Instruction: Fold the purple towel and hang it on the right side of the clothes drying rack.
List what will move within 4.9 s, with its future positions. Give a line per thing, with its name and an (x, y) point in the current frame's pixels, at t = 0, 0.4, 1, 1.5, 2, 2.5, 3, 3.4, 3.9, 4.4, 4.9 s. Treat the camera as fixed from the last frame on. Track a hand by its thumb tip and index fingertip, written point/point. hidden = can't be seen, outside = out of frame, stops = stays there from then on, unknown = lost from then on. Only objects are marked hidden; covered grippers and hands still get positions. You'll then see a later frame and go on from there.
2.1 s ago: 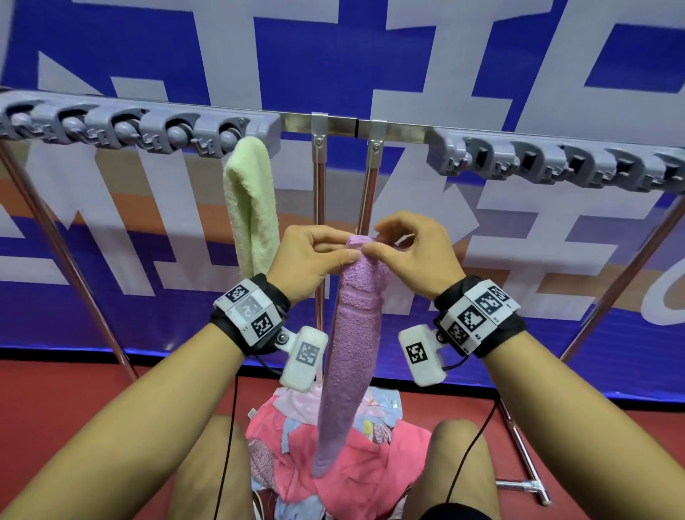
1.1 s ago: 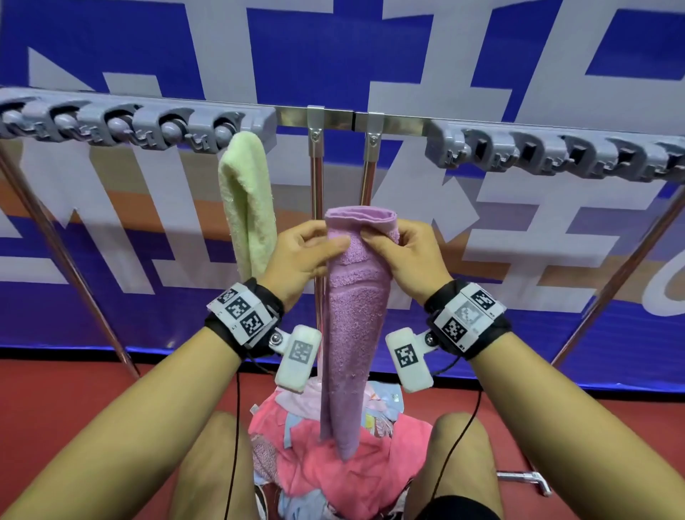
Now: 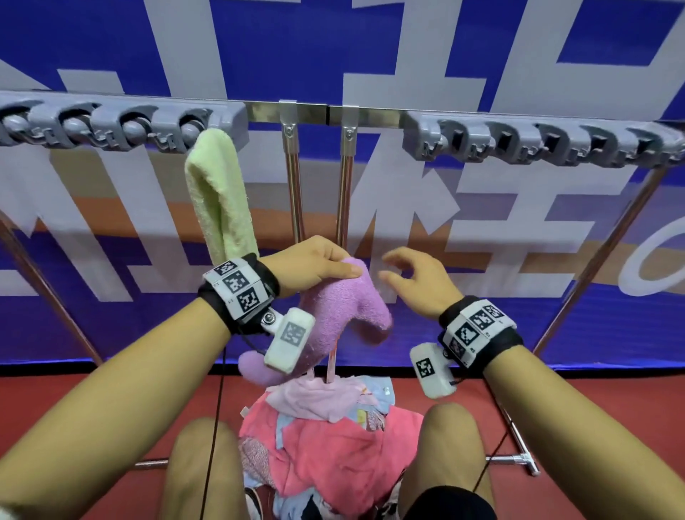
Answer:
purple towel: (340, 295) (330, 308) (347, 286) (352, 287) (394, 222) (417, 201) (415, 207) (418, 228) (411, 247) (411, 227) (414, 222)
left hand: (363, 273)/(352, 286) (351, 280)/(334, 295) (338, 262)/(332, 271) (362, 241)/(356, 254) (398, 184)/(394, 189) (430, 132)/(439, 134) (432, 132)/(425, 140) (419, 145)/(409, 145) (425, 198)/(429, 135) (427, 143)/(439, 142) (409, 172)/(428, 134)
right hand: (381, 273)/(382, 262) (339, 290)/(334, 290) (393, 280)/(376, 272) (360, 259)/(362, 264) (432, 195)/(448, 194) (455, 136)/(453, 150) (430, 157)/(423, 173) (449, 170)/(444, 189) (433, 197)/(439, 146) (462, 152)/(452, 126) (448, 184)/(440, 161)

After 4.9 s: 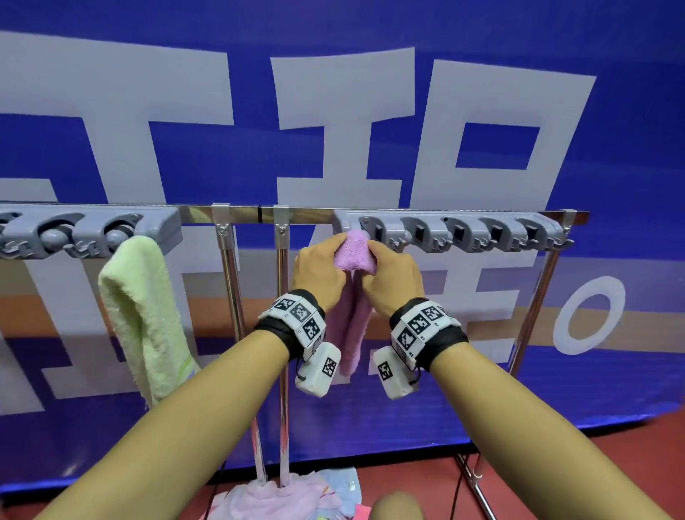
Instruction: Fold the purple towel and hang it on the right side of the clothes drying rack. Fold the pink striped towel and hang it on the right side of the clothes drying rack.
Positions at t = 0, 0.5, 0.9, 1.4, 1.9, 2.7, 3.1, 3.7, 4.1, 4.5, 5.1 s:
purple towel: (351, 306) (354, 319) (355, 309) (354, 310) (347, 363) stops
pink striped towel: (274, 500) (274, 500) (274, 500) (274, 500) (274, 500) (274, 500) (274, 500) (274, 500) (270, 493) (269, 470) (263, 497)
left hand: (334, 266)/(349, 232) (341, 298)/(355, 284) (337, 312)/(345, 311) (346, 345)/(348, 344) (308, 469)/(308, 444) (242, 476)/(244, 464) (249, 472)/(250, 461) (244, 464)/(244, 457) (245, 460)/(246, 453) (267, 451)/(267, 441) (280, 447)/(263, 470)
right hand: (370, 275)/(363, 254) (365, 294)/(362, 293) (375, 313)/(378, 317) (354, 342)/(361, 347) (330, 452)/(338, 440) (283, 494)/(286, 490) outside/(275, 519) outside outside/(263, 512) (258, 468)/(260, 458) (271, 465)/(270, 449)

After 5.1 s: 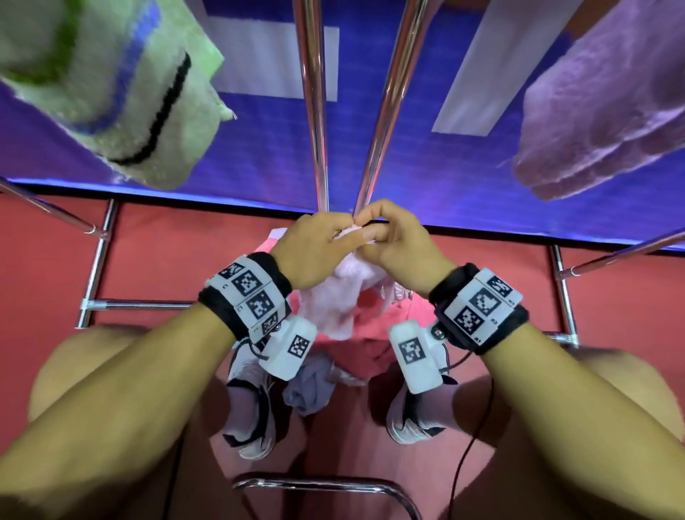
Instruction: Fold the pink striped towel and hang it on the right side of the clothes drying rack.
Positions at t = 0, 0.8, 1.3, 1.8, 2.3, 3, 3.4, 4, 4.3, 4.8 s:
pink striped towel: (342, 284) (334, 250) (372, 256) (359, 257) (345, 272) (359, 287) (361, 289) (344, 289) (346, 287) (399, 271)
left hand: (376, 229)/(342, 249) (321, 183)/(321, 187) (391, 277)/(365, 267) (343, 242)/(356, 239) (362, 235)/(355, 220) (357, 231)/(345, 229) (344, 258)/(348, 255) (360, 209)/(328, 200) (443, 122)/(374, 116) unknown
right hand: (357, 251)/(357, 227) (366, 268)/(359, 264) (395, 199)/(400, 184) (406, 221)/(418, 183) (369, 225)/(376, 223) (355, 256)/(365, 229) (360, 223)/(375, 224) (363, 203)/(349, 187) (355, 103)/(376, 36) unknown

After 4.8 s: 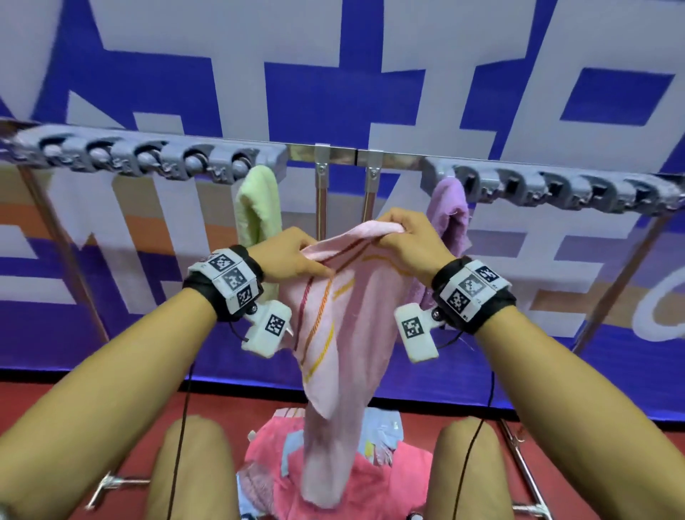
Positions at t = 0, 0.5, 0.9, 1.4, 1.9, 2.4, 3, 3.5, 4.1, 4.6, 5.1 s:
pink striped towel: (345, 343) (357, 330) (367, 306) (350, 325) (335, 323) (338, 320) (337, 341) (340, 350) (340, 347) (333, 355) (324, 334)
left hand: (332, 275)/(318, 273) (320, 222)/(304, 236) (300, 246)/(300, 242) (329, 223)/(319, 227) (348, 234)/(352, 221) (347, 231)/(347, 224) (342, 236)/(347, 232) (346, 238)/(351, 236) (342, 235)/(352, 233) (350, 254)/(350, 239) (334, 225)/(334, 216)
right hand: (380, 244)/(378, 238) (407, 204)/(404, 206) (444, 173)/(455, 164) (395, 213)/(399, 196) (379, 244)/(362, 236) (365, 239)/(358, 244) (355, 256)/(356, 263) (350, 243)/(359, 259) (350, 233)/(357, 254) (342, 236)/(354, 260) (362, 255)/(363, 261)

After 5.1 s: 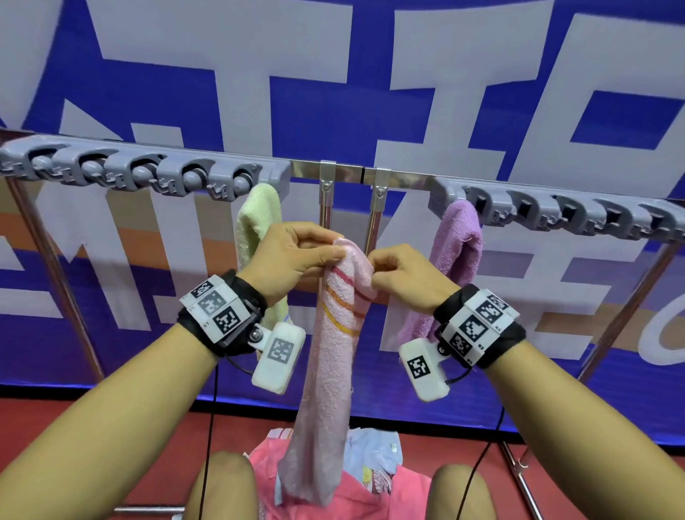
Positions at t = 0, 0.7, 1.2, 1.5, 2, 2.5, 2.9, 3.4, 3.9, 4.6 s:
pink striped towel: (329, 370) (282, 328) (296, 346) (294, 344) (304, 320) (337, 338) (327, 333) (326, 352) (334, 360) (336, 361)
left hand: (342, 252)/(342, 241) (303, 221)/(304, 210) (300, 214)/(301, 203) (305, 210)/(306, 202) (282, 213)/(280, 203) (294, 220)/(290, 211) (299, 224)/(296, 217) (315, 239)/(310, 232) (333, 240)/(330, 234) (348, 245)/(343, 241)
right hand: (370, 283)/(371, 289) (353, 288)/(356, 266) (351, 298)/(330, 263) (352, 309)/(331, 290) (366, 252)/(377, 272) (394, 234)/(414, 231) (412, 244)/(392, 251) (382, 261)/(367, 255) (379, 261)/(381, 264) (367, 250)/(379, 255)

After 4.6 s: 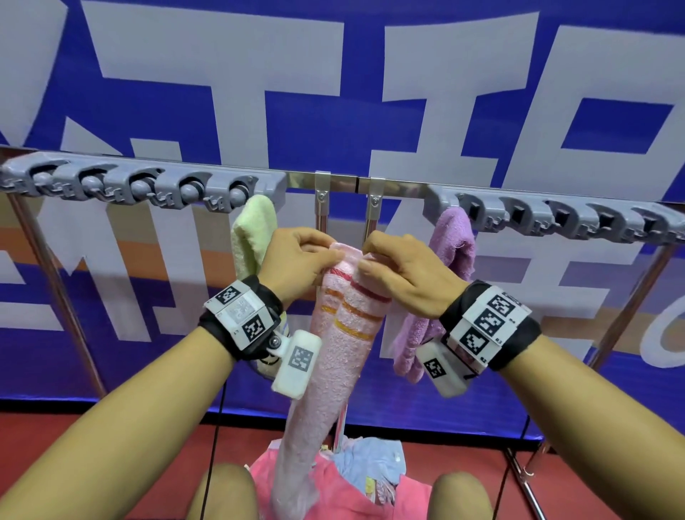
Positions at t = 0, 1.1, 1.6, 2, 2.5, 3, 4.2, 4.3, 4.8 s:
pink striped towel: (332, 370) (338, 353) (341, 370) (336, 362) (330, 360) (327, 343) (345, 349) (349, 329) (355, 315)
left hand: (342, 254)/(337, 251) (352, 249)/(360, 242) (352, 261)/(352, 252) (340, 259)/(344, 249) (333, 246)/(336, 236) (331, 242)/(335, 233) (342, 227)/(339, 217) (356, 243)/(355, 238) (367, 294)/(366, 295)
right hand: (361, 259)/(372, 264) (359, 244)/(359, 252) (360, 258)/(367, 270) (362, 281)/(374, 281) (357, 276)/(368, 253) (349, 278)/(360, 265) (356, 237)/(352, 236) (363, 220)/(361, 225) (467, 226)/(482, 219)

